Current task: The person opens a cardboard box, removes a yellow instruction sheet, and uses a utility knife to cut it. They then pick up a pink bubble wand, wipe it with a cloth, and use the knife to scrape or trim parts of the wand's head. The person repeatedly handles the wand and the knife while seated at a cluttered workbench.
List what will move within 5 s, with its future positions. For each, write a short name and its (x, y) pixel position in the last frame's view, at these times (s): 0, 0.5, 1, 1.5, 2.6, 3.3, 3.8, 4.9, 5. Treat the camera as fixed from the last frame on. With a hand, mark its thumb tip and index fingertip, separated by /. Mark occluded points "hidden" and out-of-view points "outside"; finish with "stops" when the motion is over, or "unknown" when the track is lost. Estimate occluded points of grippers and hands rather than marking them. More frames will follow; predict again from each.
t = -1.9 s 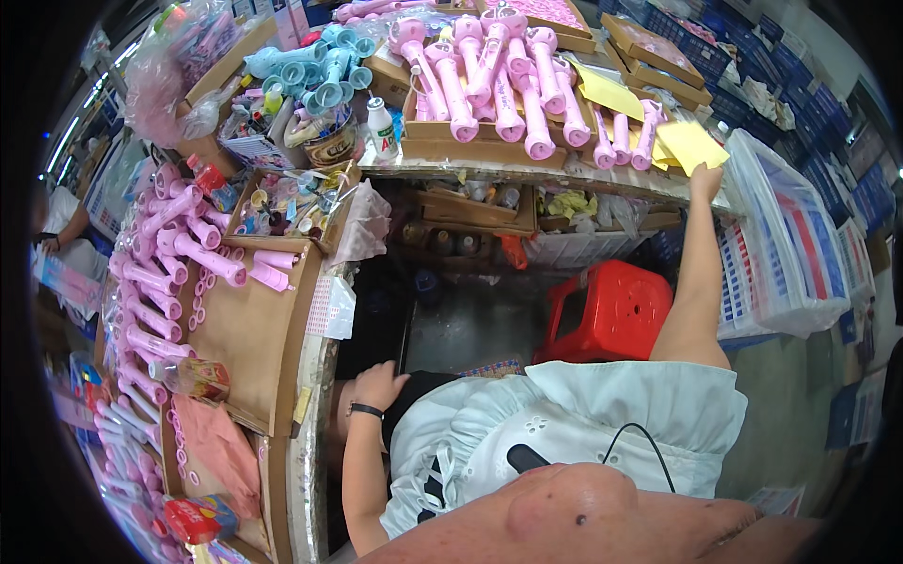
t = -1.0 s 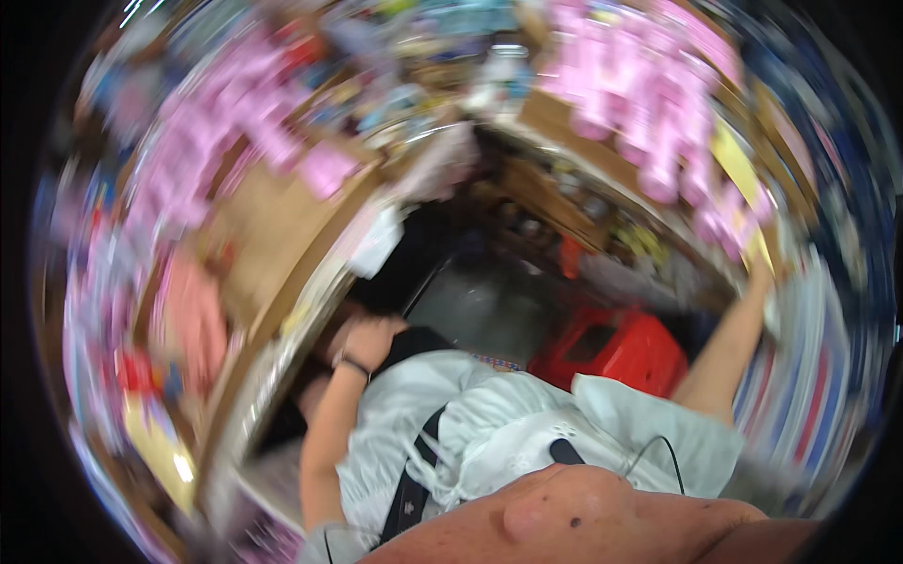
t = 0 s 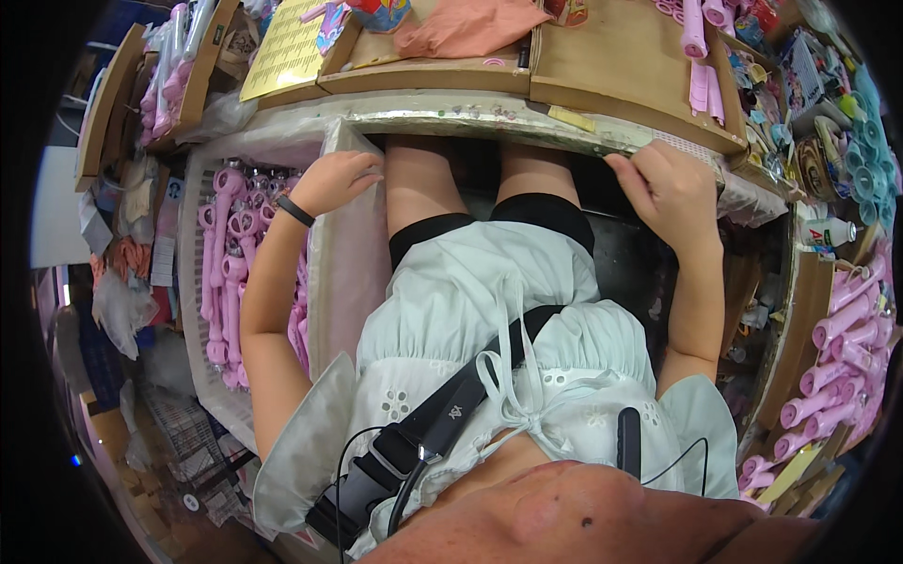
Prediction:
left hand: (374, 178)/(377, 162) (406, 175)/(405, 158) (398, 194)/(396, 178) (234, 91)/(229, 95) (145, 113)/(142, 111) (140, 118)/(134, 123) (113, 149)/(138, 139) (136, 148)/(158, 132) (141, 151)/(162, 135)
right hand: (613, 162)/(646, 177) (573, 142)/(570, 121) (609, 149)/(606, 131) (572, 131)/(568, 120) (519, 25)/(512, 13) (400, 1)/outside (426, 13)/(421, 6) (419, 38)/(418, 34) (420, 41)/(418, 37)

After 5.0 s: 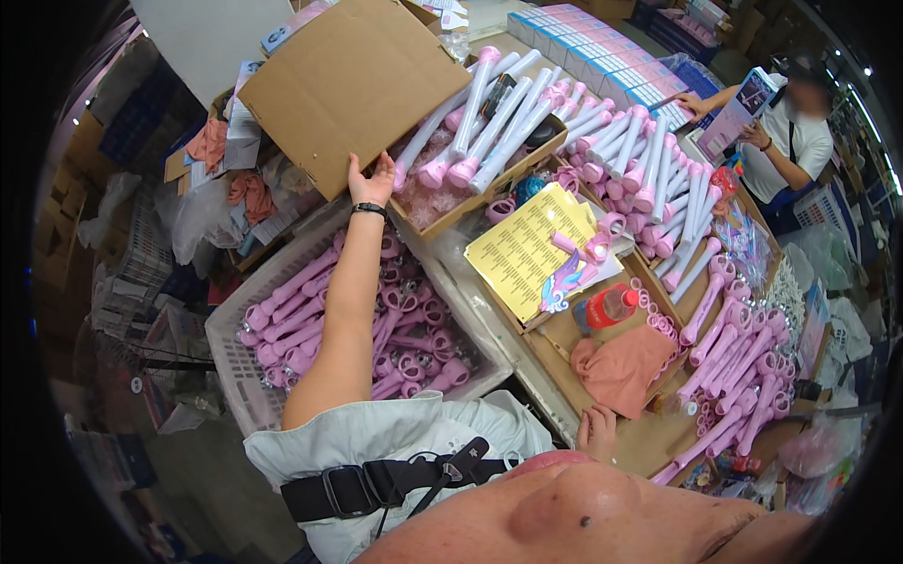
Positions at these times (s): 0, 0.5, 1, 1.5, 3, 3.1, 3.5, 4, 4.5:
brown cardboard box lid: (353, 89) (340, 113) (349, 107) (301, 73) (345, 88) (344, 90) (338, 110) stops
left hand: (350, 151)/(376, 154) (315, 195)/(299, 208) (287, 177)/(294, 177) (315, 152)/(324, 143) (368, 146)/(373, 153) (364, 149)/(369, 156) (359, 202)/(356, 203) (483, 423)/(480, 421) (501, 431)/(494, 424)
right hand: (586, 418)/(588, 413) (580, 418)/(582, 413) (569, 403)/(569, 399) (564, 402)/(564, 397) (561, 409)/(562, 405) (561, 409)/(563, 405) (560, 412)/(560, 410) (565, 478)/(565, 481) (570, 469)/(564, 470)

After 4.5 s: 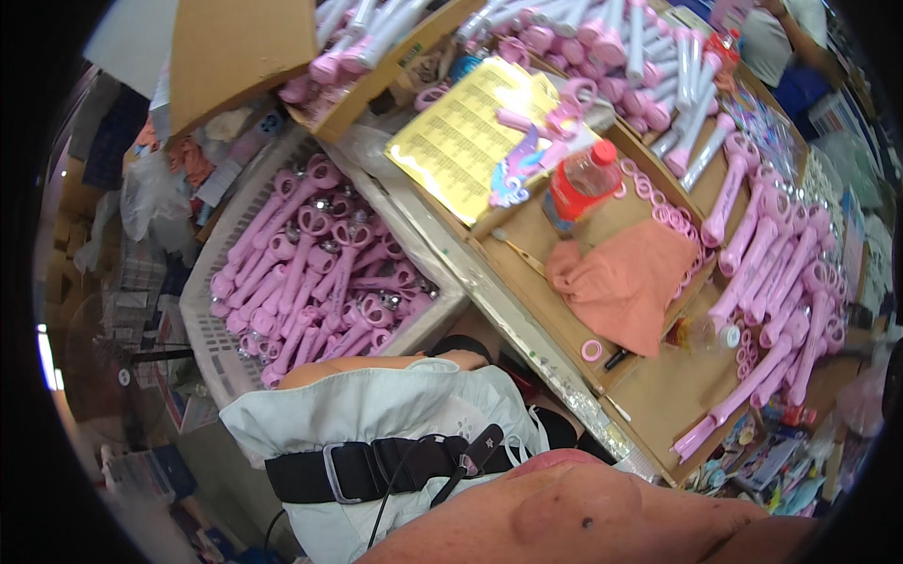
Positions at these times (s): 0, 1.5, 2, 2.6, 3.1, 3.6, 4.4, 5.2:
right hand: (582, 425)/(576, 426) (544, 457)/(548, 450) (564, 470)/(569, 466) (536, 459)/(542, 453) (552, 438)/(556, 434) (568, 434)/(573, 426) (568, 425)/(572, 420) (547, 445)/(554, 444)

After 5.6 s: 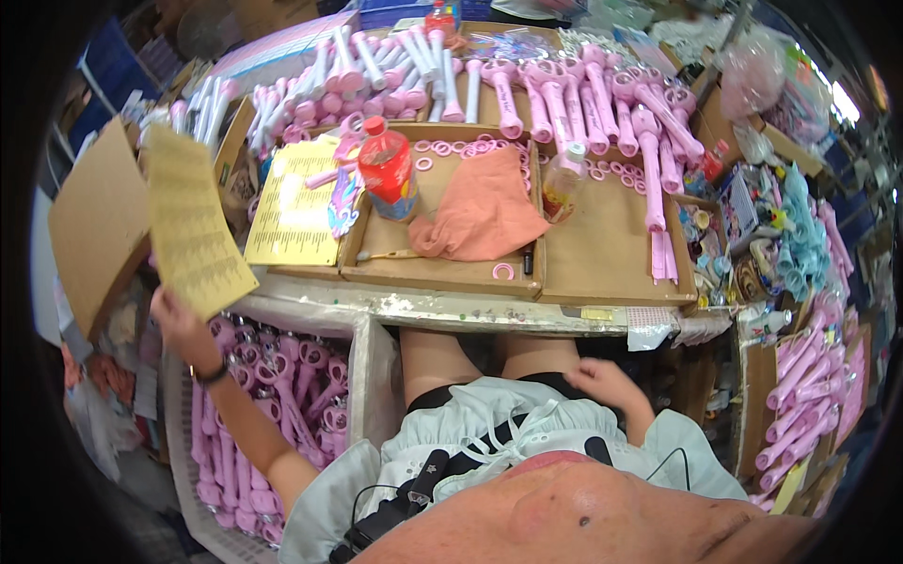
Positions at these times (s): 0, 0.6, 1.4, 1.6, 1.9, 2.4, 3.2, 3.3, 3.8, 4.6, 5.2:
yellow printed label sheet: (195, 223) (401, 225) (500, 254) (512, 265) (511, 307) (523, 271) (494, 295) (494, 292) (495, 257) (508, 258) (485, 275)
left hand: (170, 293)/(164, 288) (336, 342)/(340, 336) (428, 340)/(417, 323) (416, 313)/(383, 289) (433, 284)/(417, 256) (417, 310)/(399, 295) (452, 283)/(441, 244) (449, 285)/(440, 244) (408, 246)/(395, 215) (471, 338)/(442, 274) (485, 345)/(462, 285)
right hand: (576, 376)/(577, 376) (527, 234)/(510, 225) (561, 235)/(550, 228) (548, 245)/(538, 236) (534, 269)/(529, 247) (590, 250)/(587, 237) (529, 262)/(532, 213) (524, 264)/(525, 214) (562, 281)/(588, 238) (588, 261)/(599, 230) (503, 331)/(488, 294)

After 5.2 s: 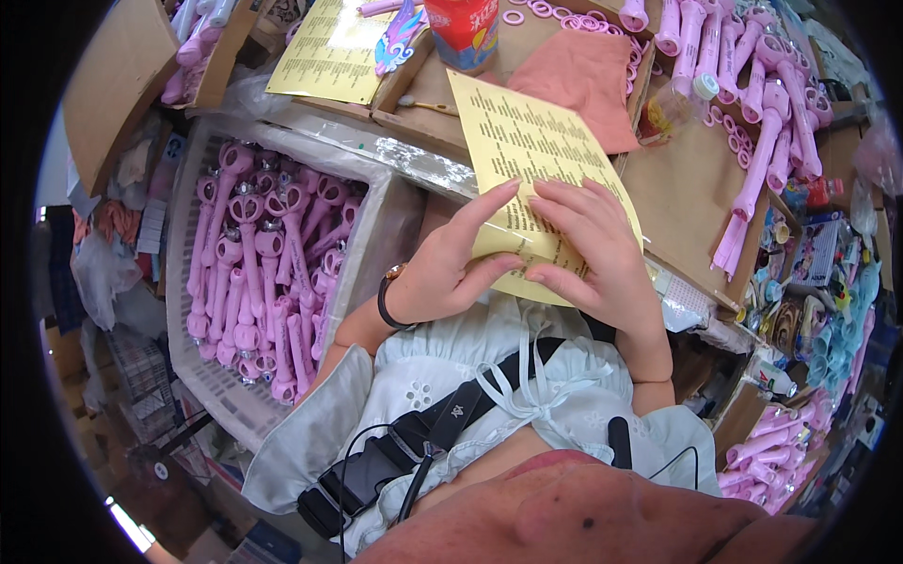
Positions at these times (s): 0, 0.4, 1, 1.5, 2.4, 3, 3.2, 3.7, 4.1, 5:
yellow printed label sheet: (543, 176) (553, 187) (554, 196) (562, 199) (470, 286) (475, 226) (493, 227) (545, 256) (572, 304) (569, 330)
small knife with yellow handle: hidden hidden hidden hidden (643, 260) (643, 260) (635, 283) (661, 311) (664, 251) (596, 278)
left hand: (511, 267)/(511, 185) (508, 265)/(525, 193) (512, 263)/(520, 238) (501, 262)/(513, 243) (334, 347)/(329, 283) (408, 190)/(412, 178) (427, 187)/(432, 178) (490, 215)/(495, 208) (504, 257)/(517, 257) (529, 286)/(537, 293)
right hand: (538, 260)/(539, 210) (536, 262)/(536, 225) (538, 260)/(541, 238) (563, 263)/(562, 242) (541, 314)/(564, 286) (629, 284)/(640, 271) (641, 290)/(652, 279) (667, 314)/(664, 307) (673, 281)/(674, 251) (616, 304)/(616, 269)

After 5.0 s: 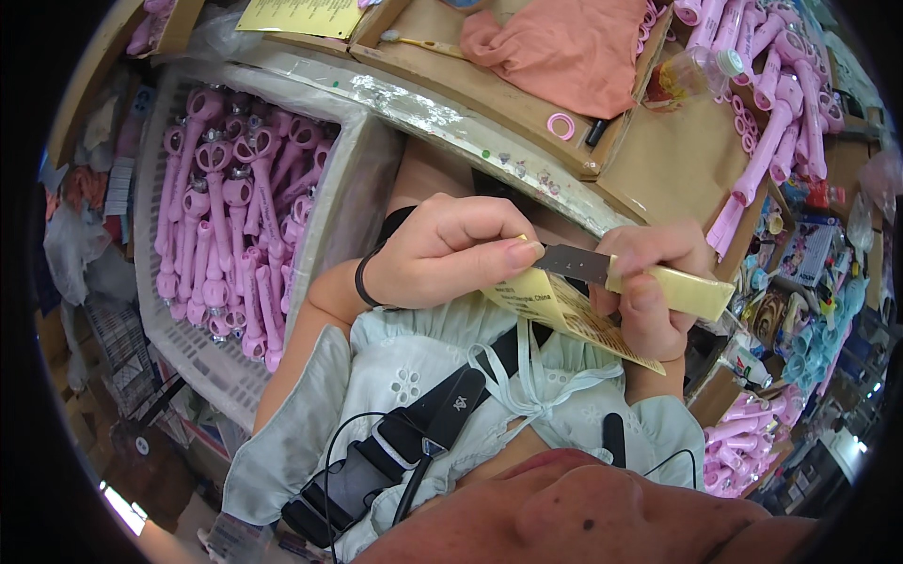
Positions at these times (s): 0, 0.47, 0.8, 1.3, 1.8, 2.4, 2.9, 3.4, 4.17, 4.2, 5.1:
yellow printed label sheet: (564, 310) (573, 318) (576, 323) (575, 325) (570, 328) (570, 327) (568, 321) (565, 320) (562, 314) stops
small knife with yellow handle: (635, 278) (653, 283) (649, 266) (650, 275) (640, 266) (630, 258) (642, 255) (632, 259) (644, 258) (645, 258) (636, 248)
left hand: (521, 255)/(529, 262) (512, 274)/(535, 278) (511, 282)/(533, 283) (520, 277)/(530, 284) (526, 274)/(533, 281) (529, 272)/(535, 279) (530, 266)/(539, 274) (528, 263)/(535, 274) (532, 257)/(536, 269) (532, 257)/(536, 269) (536, 250)/(538, 266)
right hand: (625, 289)/(628, 248) (685, 370)/(628, 304) (670, 313)/(649, 252) (630, 300)/(651, 252) unknown

